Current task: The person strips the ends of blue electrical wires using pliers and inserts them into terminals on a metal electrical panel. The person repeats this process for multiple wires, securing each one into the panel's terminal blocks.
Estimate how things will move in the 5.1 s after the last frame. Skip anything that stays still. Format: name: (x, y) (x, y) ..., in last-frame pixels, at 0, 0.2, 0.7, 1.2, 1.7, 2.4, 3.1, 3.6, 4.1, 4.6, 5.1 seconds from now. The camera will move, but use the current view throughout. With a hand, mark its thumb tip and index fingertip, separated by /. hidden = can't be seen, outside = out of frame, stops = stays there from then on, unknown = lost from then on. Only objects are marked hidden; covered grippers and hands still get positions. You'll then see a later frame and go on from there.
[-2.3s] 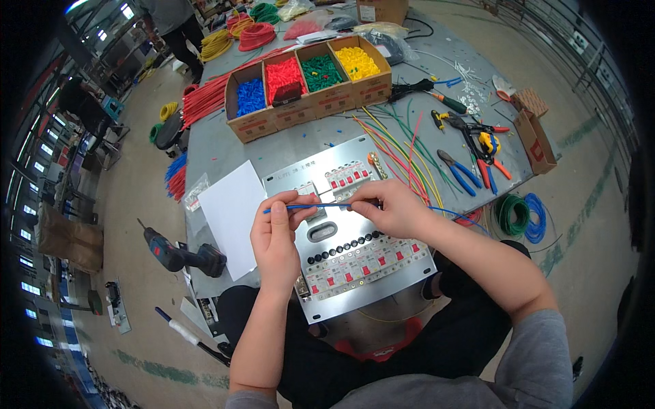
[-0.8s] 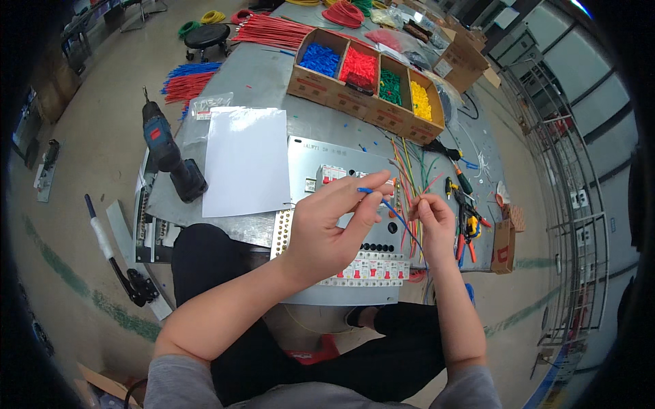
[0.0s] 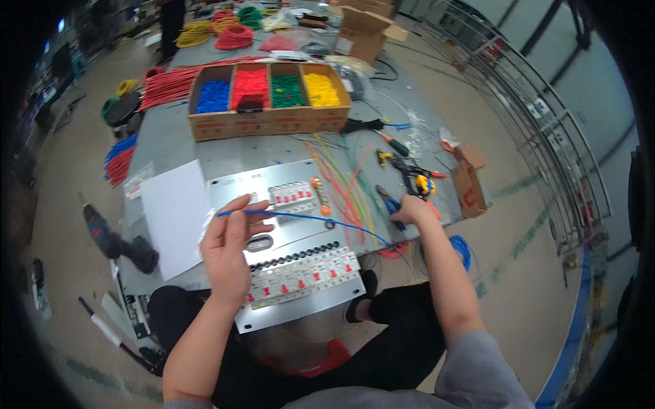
blue wire: (322, 220) (300, 215) (299, 210) (324, 223) (341, 229) (338, 233) (342, 232) (318, 217) (336, 218) (321, 232) (313, 232)
blue-handled pliers: (391, 204) (386, 203) (400, 169) (285, 288) (289, 285) (291, 280) (295, 319) (379, 183) (377, 199) stops
left hand: (235, 213)/(248, 196) (228, 208)/(245, 193) (237, 212)/(245, 196) (263, 236)/(269, 225) (285, 249)/(292, 238) (293, 249)/(300, 239) (297, 248)/(299, 240) (257, 239)/(250, 227) (237, 229)/(257, 228) (234, 256)/(246, 248) (240, 250)/(247, 243)
right hand: (394, 220)/(404, 212) (388, 216)/(399, 209) (407, 168)/(390, 181) (291, 335)/(253, 295) (302, 337)/(269, 292) (309, 328)/(279, 296) (295, 350)/(287, 339) (383, 199)/(388, 188) (377, 209)/(380, 190) (328, 231)/(325, 225) (331, 228)/(331, 225)

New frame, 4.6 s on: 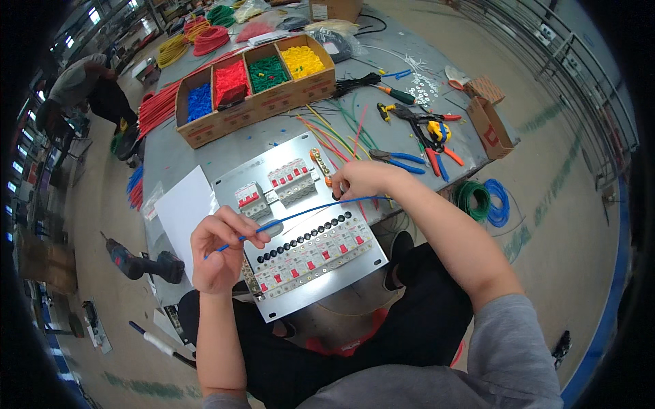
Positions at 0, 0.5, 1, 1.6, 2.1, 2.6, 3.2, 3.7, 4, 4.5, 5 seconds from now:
blue wire: (307, 212) (297, 214) (294, 215) (288, 223) (279, 214) (286, 192) (272, 196) (270, 200) (268, 203) (267, 203) (273, 203)
short thin gray wire: hidden (314, 202) (308, 217) (317, 208) (334, 197) (314, 165) (266, 194) (258, 198) (256, 203) (253, 204) (261, 204)
left hand: (216, 254)/(233, 243) (222, 247)/(234, 237) (225, 236)/(234, 227) (232, 250)/(237, 243) (205, 243)/(228, 226) (216, 208)/(230, 186) (226, 207)/(236, 187) (228, 213)/(236, 196) (226, 215)/(236, 199) (220, 213)/(233, 202) (217, 213)/(231, 203)
right hand: (343, 202)/(339, 196) (347, 197)/(347, 194) (339, 214)/(344, 207) (352, 201)/(350, 200) (371, 193)/(368, 193) (333, 177)/(325, 170) (306, 191)/(291, 185) (300, 194)/(282, 192) (299, 198)/(284, 194) (297, 198)/(282, 195) (294, 203)/(287, 201)

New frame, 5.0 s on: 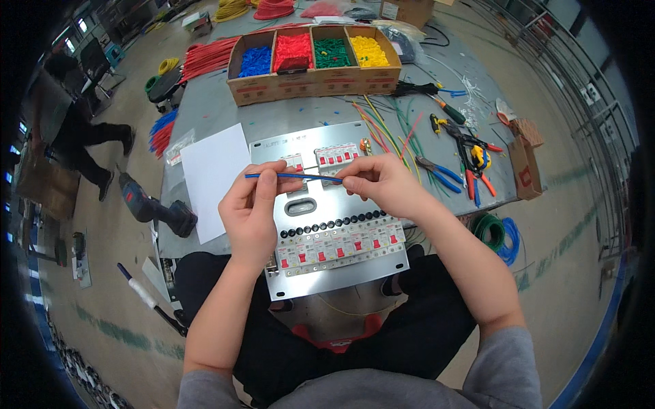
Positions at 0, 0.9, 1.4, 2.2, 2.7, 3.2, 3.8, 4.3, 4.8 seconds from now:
blue wire: (325, 178) (329, 195) (325, 197) (326, 202) (331, 202) (330, 196) (335, 205) (333, 205) (321, 195)
short thin gray wire: (312, 176) (255, 216) (253, 218) (248, 214) (244, 216) hidden hidden hidden (235, 217)
left hand: (267, 172)/(282, 166) (314, 205)/(315, 194) (313, 203)/(316, 198) (322, 204)/(318, 202) (314, 209)/(316, 202) (274, 224)/(275, 222) (289, 233)/(290, 232) (287, 233)/(287, 234) (303, 204)/(303, 197)
right hand: (344, 184)/(335, 180) (329, 200)/(326, 199) (337, 199)/(333, 193) (336, 205)/(330, 201) (353, 205)/(349, 201) (390, 187)/(399, 189) (391, 187)/(395, 186) (384, 189)/(390, 189) (348, 199)/(356, 195)

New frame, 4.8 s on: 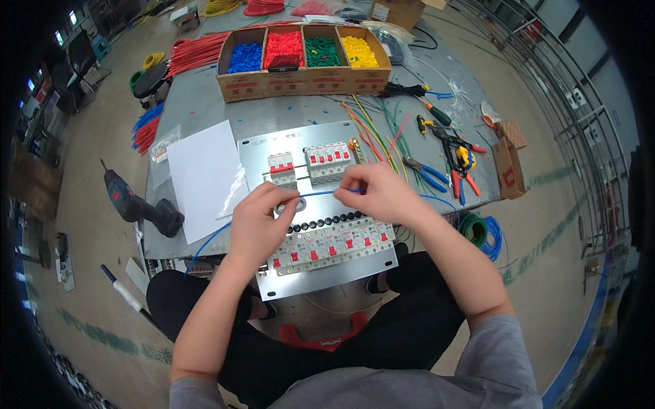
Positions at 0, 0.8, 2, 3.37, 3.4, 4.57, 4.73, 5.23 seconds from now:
blue wire: (312, 194) (305, 172) (290, 193) (318, 212) (318, 213) (321, 209) (319, 207) (297, 193)
short thin gray wire: (225, 217) (211, 205) hidden hidden hidden hidden hidden (209, 226)
left hand: (294, 203)/(294, 196) (289, 182)/(288, 174) (269, 209)/(270, 210) (274, 230)/(273, 232) (274, 231)/(272, 233) (272, 233)/(272, 233) (270, 230)/(269, 231) (285, 204)/(287, 194)
right hand: (339, 198)/(347, 194) (375, 172)/(376, 170) (386, 159)/(389, 160) (376, 197)/(380, 199) (376, 198)/(380, 200) (373, 194)/(376, 196) (370, 192)/(374, 194) (345, 192)/(346, 187)

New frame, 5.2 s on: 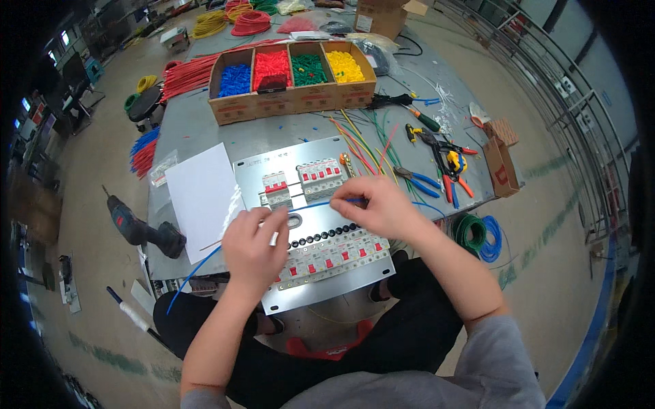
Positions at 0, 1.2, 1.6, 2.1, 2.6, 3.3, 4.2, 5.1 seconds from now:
blue wire: (292, 211) (299, 212) (307, 205) (302, 179) (306, 185) (306, 182) (315, 144) (362, 136)
blue-handled pliers: (416, 180) (408, 176) (460, 148) (340, 204) (318, 198) (322, 200) (419, 159) (377, 178)
short thin gray wire: (211, 245) (229, 246) (231, 246) (228, 246) (223, 245) (223, 243) hidden hidden
left hand: (281, 222)/(282, 212) (304, 224)/(302, 220) (304, 220)/(301, 218) (313, 199)/(310, 189) (303, 203)/(302, 191) (308, 202)/(306, 189) (225, 187)/(223, 202) (215, 200)/(205, 214)
right hand: (337, 206)/(338, 201) (415, 187)/(419, 171) (464, 144)/(449, 147) (342, 214)/(346, 188) (306, 208)/(315, 176) (307, 202)/(312, 194) (417, 140)/(411, 157) (385, 183)/(394, 178)

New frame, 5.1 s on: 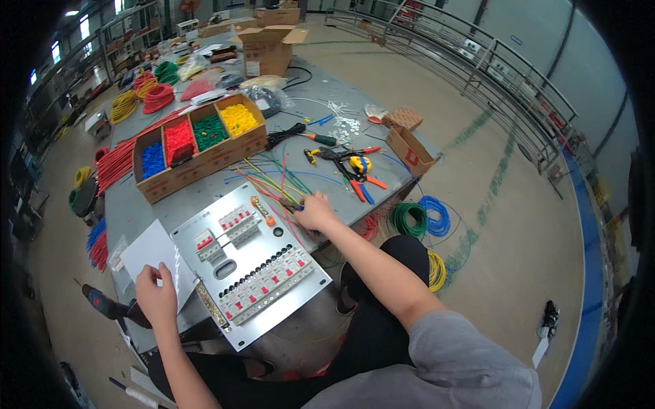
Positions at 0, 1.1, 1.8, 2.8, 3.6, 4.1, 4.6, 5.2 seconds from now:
blue wire: hidden (296, 165) (212, 243) (211, 253) (204, 245) (233, 257) (232, 264) (248, 251)
blue-handled pliers: (294, 207) (274, 217) stops
left hand: (162, 266)/(158, 280) (171, 249)/(186, 247) (192, 243)/(200, 226) (187, 250)/(203, 262) (156, 251)/(164, 259) (230, 263)/(228, 249) (225, 269)/(227, 257) (215, 272)/(213, 272)
right hand: (298, 208)/(306, 201) (300, 169)/(302, 169) (223, 245)/(230, 254) (217, 254)/(220, 253) (229, 241)/(232, 249) (242, 257)/(244, 260) (243, 261)/(245, 266) (280, 243)/(283, 251)

